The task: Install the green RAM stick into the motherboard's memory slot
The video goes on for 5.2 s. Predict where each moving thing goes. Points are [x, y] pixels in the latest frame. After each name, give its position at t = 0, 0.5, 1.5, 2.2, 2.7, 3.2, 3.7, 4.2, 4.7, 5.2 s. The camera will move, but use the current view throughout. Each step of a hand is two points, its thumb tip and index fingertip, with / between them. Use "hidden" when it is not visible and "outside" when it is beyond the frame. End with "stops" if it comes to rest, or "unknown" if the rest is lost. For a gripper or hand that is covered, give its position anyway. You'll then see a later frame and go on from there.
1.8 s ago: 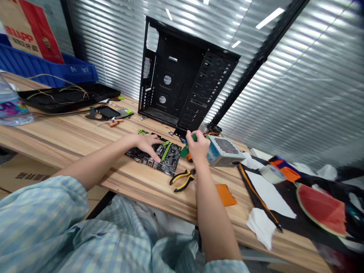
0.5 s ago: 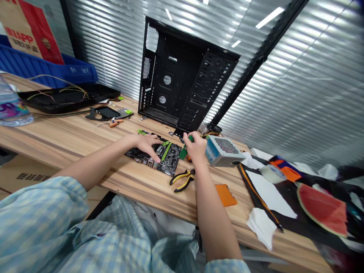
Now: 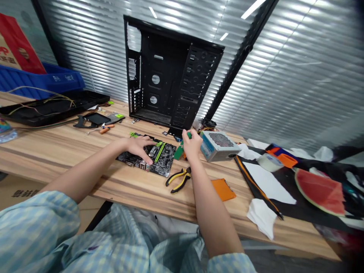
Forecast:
green RAM stick: [181, 149] [180, 148] [181, 148] [180, 148] [180, 149] [179, 148] [178, 147] [178, 147] [175, 149] [176, 139]
right hand: [185, 129]/[185, 136] [182, 129]/[182, 136] [184, 129]/[183, 136] [187, 129]/[184, 135] [181, 130]/[179, 136] [182, 129]/[180, 135] [175, 131]/[175, 139] [186, 127]/[184, 130] [181, 130]/[179, 125] [174, 139]/[177, 117]

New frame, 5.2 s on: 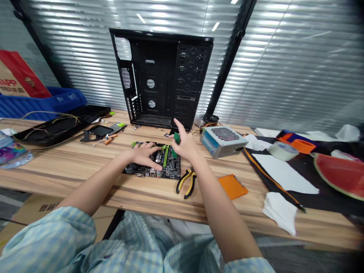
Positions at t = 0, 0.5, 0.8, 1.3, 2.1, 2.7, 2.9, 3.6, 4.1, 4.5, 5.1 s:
right hand: [175, 141]/[174, 119] [169, 138]/[169, 131] [168, 138]/[168, 130] [169, 138]/[168, 128] [170, 137]/[169, 128] [171, 136]/[170, 127] [170, 136]/[169, 127] stops

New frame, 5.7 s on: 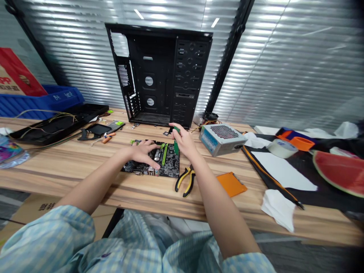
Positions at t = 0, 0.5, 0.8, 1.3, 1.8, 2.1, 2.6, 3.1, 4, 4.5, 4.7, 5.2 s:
green RAM stick: [176, 144] [176, 140] [175, 137] [167, 138] [155, 145] [151, 149] [153, 151] [156, 150] [156, 130] [156, 136] [154, 135] [153, 149]
left hand: [157, 168]/[161, 147] [158, 168]/[161, 147] [158, 162]/[159, 144] [149, 148]/[151, 141] [134, 161]/[140, 141] [129, 169]/[140, 142] [129, 171]/[141, 143] [129, 171]/[140, 143] [131, 169]/[140, 143] unknown
right hand: [174, 130]/[169, 124] [175, 129]/[173, 122] [176, 127]/[178, 122] [170, 132]/[169, 127] [159, 146]/[153, 143] [157, 157]/[149, 155] [157, 168]/[149, 162] [164, 161]/[155, 158] [158, 125]/[157, 128] [157, 132]/[156, 135] [157, 133]/[155, 135] [161, 161]/[153, 158]

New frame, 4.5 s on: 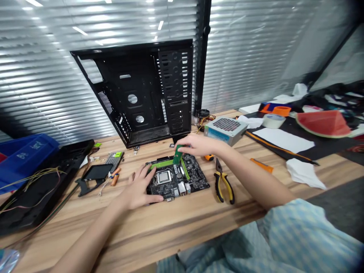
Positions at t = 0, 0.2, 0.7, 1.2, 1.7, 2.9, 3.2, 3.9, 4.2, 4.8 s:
green RAM stick: [178, 155] [176, 155] [180, 169] [181, 169] hidden [179, 151] [179, 152] [177, 150] [178, 150] [178, 154]
right hand: [178, 151]/[177, 154] [179, 152]/[175, 154] [194, 178]/[184, 179] [195, 178]/[185, 178] [188, 159]/[183, 160] [182, 147]/[181, 149] [181, 148]/[178, 151] [177, 145]/[176, 148] [177, 145]/[177, 148] [178, 149]/[176, 153]

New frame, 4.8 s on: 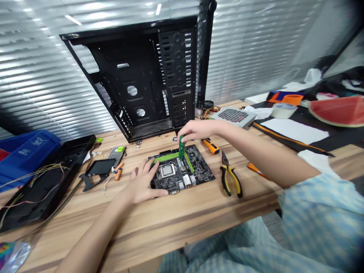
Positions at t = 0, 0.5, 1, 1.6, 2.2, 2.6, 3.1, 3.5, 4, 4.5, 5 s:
green RAM stick: [182, 147] [189, 142] [188, 145] [184, 151] [188, 145] [184, 157] [184, 162] [184, 166] [184, 169] [181, 165] [182, 156]
right hand: [182, 142]/[181, 147] [191, 134]/[190, 138] [188, 137]/[191, 143] [182, 139]/[186, 146] [189, 139]/[187, 143] [189, 147]/[183, 147] [186, 152]/[184, 149] [187, 154]/[183, 151] [187, 160]/[181, 156] [185, 158]/[179, 155] [188, 149]/[186, 146]

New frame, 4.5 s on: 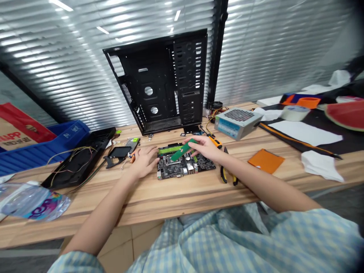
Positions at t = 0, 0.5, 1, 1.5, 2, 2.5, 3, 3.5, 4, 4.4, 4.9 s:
green RAM stick: [184, 150] [186, 145] [185, 145] [177, 150] [160, 142] [149, 140] [151, 143] stops
left hand: [159, 159]/[160, 153] [159, 159]/[161, 155] [152, 159]/[160, 156] [165, 161]/[168, 151] [158, 153]/[158, 145] [156, 152]/[154, 145] [158, 155]/[157, 149] [159, 155]/[158, 151] [159, 155]/[158, 153] [159, 154]/[159, 149] [160, 153]/[160, 149]
right hand: [187, 144]/[183, 142] [191, 138]/[190, 136] [191, 137]/[191, 136] [184, 145]/[181, 142] [188, 143]/[184, 139] [192, 137]/[190, 138] [190, 139]/[189, 138] stops

